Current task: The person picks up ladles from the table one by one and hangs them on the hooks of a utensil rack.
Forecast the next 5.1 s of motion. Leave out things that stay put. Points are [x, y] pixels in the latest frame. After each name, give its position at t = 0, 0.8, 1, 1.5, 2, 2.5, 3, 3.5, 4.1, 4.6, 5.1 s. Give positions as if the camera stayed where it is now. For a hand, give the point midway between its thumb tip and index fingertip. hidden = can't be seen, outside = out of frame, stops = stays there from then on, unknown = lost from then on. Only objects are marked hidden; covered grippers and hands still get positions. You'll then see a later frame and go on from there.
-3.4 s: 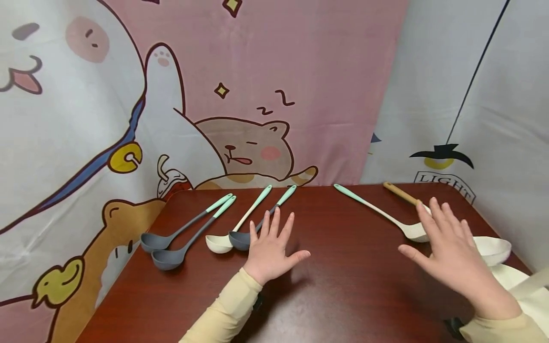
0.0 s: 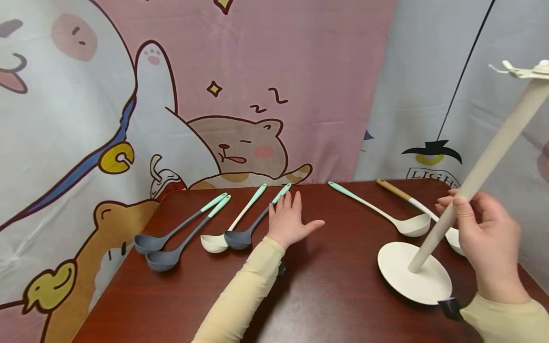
white utensil rack: [480, 173] [390, 160] [373, 156] [346, 149] [325, 147] [316, 148] [310, 150] [307, 151] stops
gray ladle with mint handle: [260, 217] [260, 217] [260, 217] [260, 217] [260, 217] [260, 217] [260, 217] [260, 217] [266, 213] [267, 212] [270, 207]
left hand: [313, 206] [294, 197] [291, 199] [284, 205] [279, 208] [277, 210] [275, 210] [273, 210] stops
right hand: [455, 195] [380, 175] [365, 171] [340, 161] [322, 157] [314, 158] [309, 159] [306, 160] stops

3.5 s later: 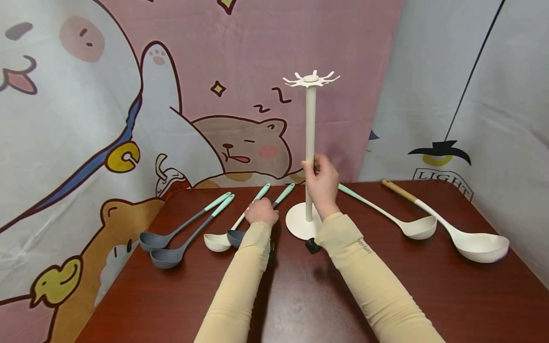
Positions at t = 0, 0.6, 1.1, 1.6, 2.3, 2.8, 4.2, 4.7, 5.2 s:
gray ladle with mint handle: [263, 216] [266, 213] [267, 212] [270, 208] [274, 199] [279, 188] [278, 162] [276, 152] [277, 141]
left hand: [276, 210] [270, 214] [271, 214] [272, 213] [278, 203] [281, 194] [282, 169] [280, 160] [282, 151]

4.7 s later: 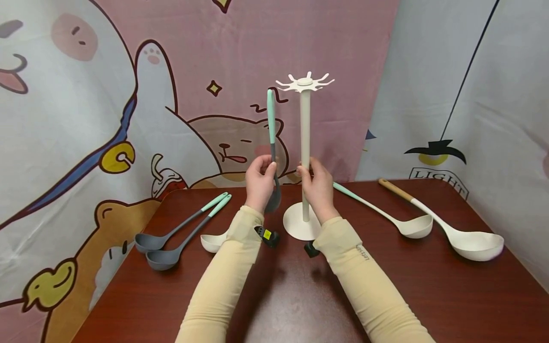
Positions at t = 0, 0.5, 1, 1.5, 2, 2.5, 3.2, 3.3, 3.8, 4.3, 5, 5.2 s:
gray ladle with mint handle: [274, 153] [274, 143] [279, 143] [282, 145] [284, 145] [288, 144] stops
left hand: [278, 161] [279, 152] [283, 152] [287, 155] [289, 155] [289, 154] [279, 165] [278, 167] [272, 174] [270, 181] [266, 190] [263, 193]

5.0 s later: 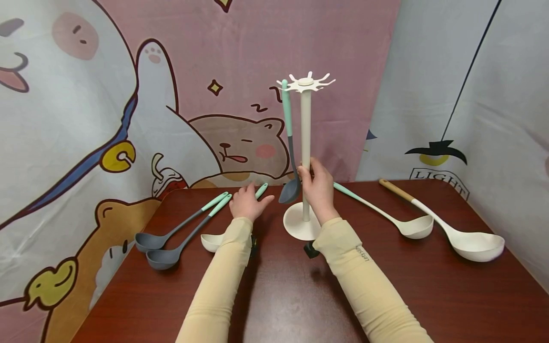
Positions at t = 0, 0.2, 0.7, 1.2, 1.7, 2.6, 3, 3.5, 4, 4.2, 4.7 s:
white ladle with mint handle: [233, 225] [233, 225] [233, 225] [233, 225] [233, 225] [239, 215] [239, 214] [240, 213] [244, 209] [245, 207] [252, 201]
left hand: [266, 190] [263, 193] [259, 201] [254, 207] [252, 210] [247, 212] [247, 212] [247, 214] [250, 211] [253, 208] [258, 202]

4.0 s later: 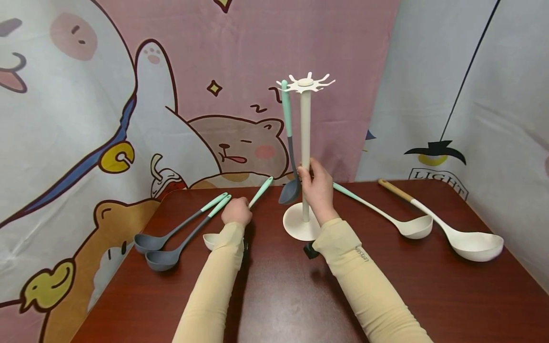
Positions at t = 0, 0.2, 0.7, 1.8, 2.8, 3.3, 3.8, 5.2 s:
white ladle with mint handle: [245, 211] [248, 208] [255, 202] [261, 192] [262, 185] [262, 180] [263, 172] [271, 156]
left hand: [250, 212] [253, 208] [258, 203] [265, 192] [266, 184] [266, 180] [266, 173] [273, 159]

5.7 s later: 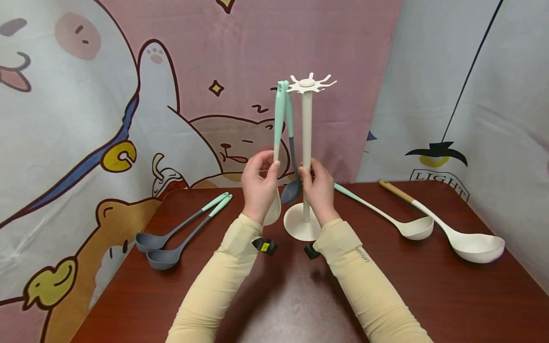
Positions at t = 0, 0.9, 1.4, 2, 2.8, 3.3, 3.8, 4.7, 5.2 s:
left hand: [281, 158] [285, 161] [289, 162] [289, 162] [271, 173] [266, 179] [249, 188] [227, 198] [225, 201]

